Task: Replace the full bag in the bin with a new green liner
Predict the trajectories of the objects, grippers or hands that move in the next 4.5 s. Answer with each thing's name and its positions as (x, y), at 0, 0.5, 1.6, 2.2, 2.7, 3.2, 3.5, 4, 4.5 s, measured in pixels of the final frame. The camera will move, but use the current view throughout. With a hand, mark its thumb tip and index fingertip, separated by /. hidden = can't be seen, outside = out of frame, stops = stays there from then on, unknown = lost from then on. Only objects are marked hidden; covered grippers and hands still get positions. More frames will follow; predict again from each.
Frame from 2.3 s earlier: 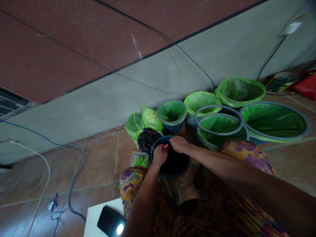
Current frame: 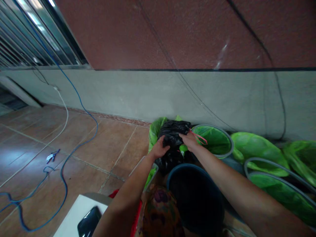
black trash bag with red drawstring: (174, 134) (158, 130) (209, 160) stops
green bin liner: (151, 176) (151, 176) (143, 175) (160, 188) outside (231, 216) (234, 226) (229, 218) (223, 200)
left hand: (168, 147)/(165, 136) (170, 151)/(168, 143) (154, 176)/(152, 176) unknown
right hand: (179, 134)/(177, 131) (165, 140)/(164, 133) (176, 151)/(175, 147) (191, 162)/(189, 144) (236, 232)/(208, 197) (259, 195)/(252, 189) (262, 197)/(256, 191) (250, 176)/(243, 176) (242, 202)/(233, 175)

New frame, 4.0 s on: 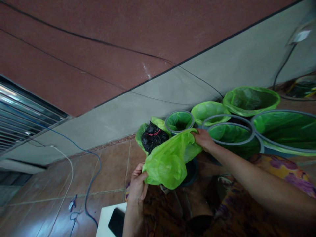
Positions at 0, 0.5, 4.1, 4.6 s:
green bin liner: (169, 160) (166, 154) (188, 172) (186, 163)
left hand: (149, 172)/(147, 171) (143, 165)/(142, 165) (142, 162)/(146, 162) (148, 168)/(146, 165)
right hand: (189, 134)/(188, 136) (186, 150)/(180, 138) (186, 164)/(175, 150) (200, 136)/(194, 134)

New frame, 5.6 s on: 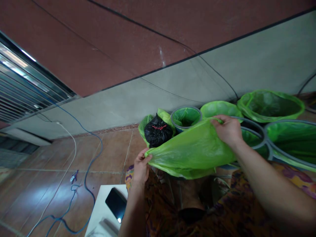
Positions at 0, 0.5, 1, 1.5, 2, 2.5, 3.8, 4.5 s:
green bin liner: (193, 151) (192, 152) (189, 152) (210, 160) (200, 161) (200, 158) (183, 158) (173, 154)
left hand: (151, 155)/(149, 149) (146, 155)/(148, 157) unknown
right hand: (211, 121)/(211, 120) (212, 121)/(212, 120) (212, 123)/(213, 115) (176, 153)/(172, 150) (187, 137)/(186, 142) (205, 122)/(203, 127) (218, 122)/(219, 125) (194, 116)/(187, 114)

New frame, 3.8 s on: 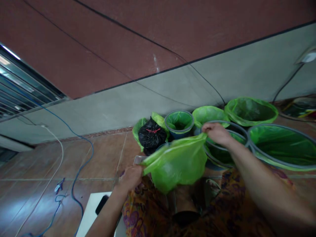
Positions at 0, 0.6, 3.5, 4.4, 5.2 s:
green bin liner: (177, 163) (168, 159) (176, 163) (171, 165) (170, 160)
left hand: (137, 169)/(141, 166) (136, 150)/(135, 153) (167, 164)/(167, 153) (162, 152)/(167, 155) (149, 152)/(151, 151)
right hand: (209, 127)/(209, 130) (186, 121)/(180, 119) (171, 156)/(165, 153) (168, 159)/(169, 160) (178, 148)/(177, 148)

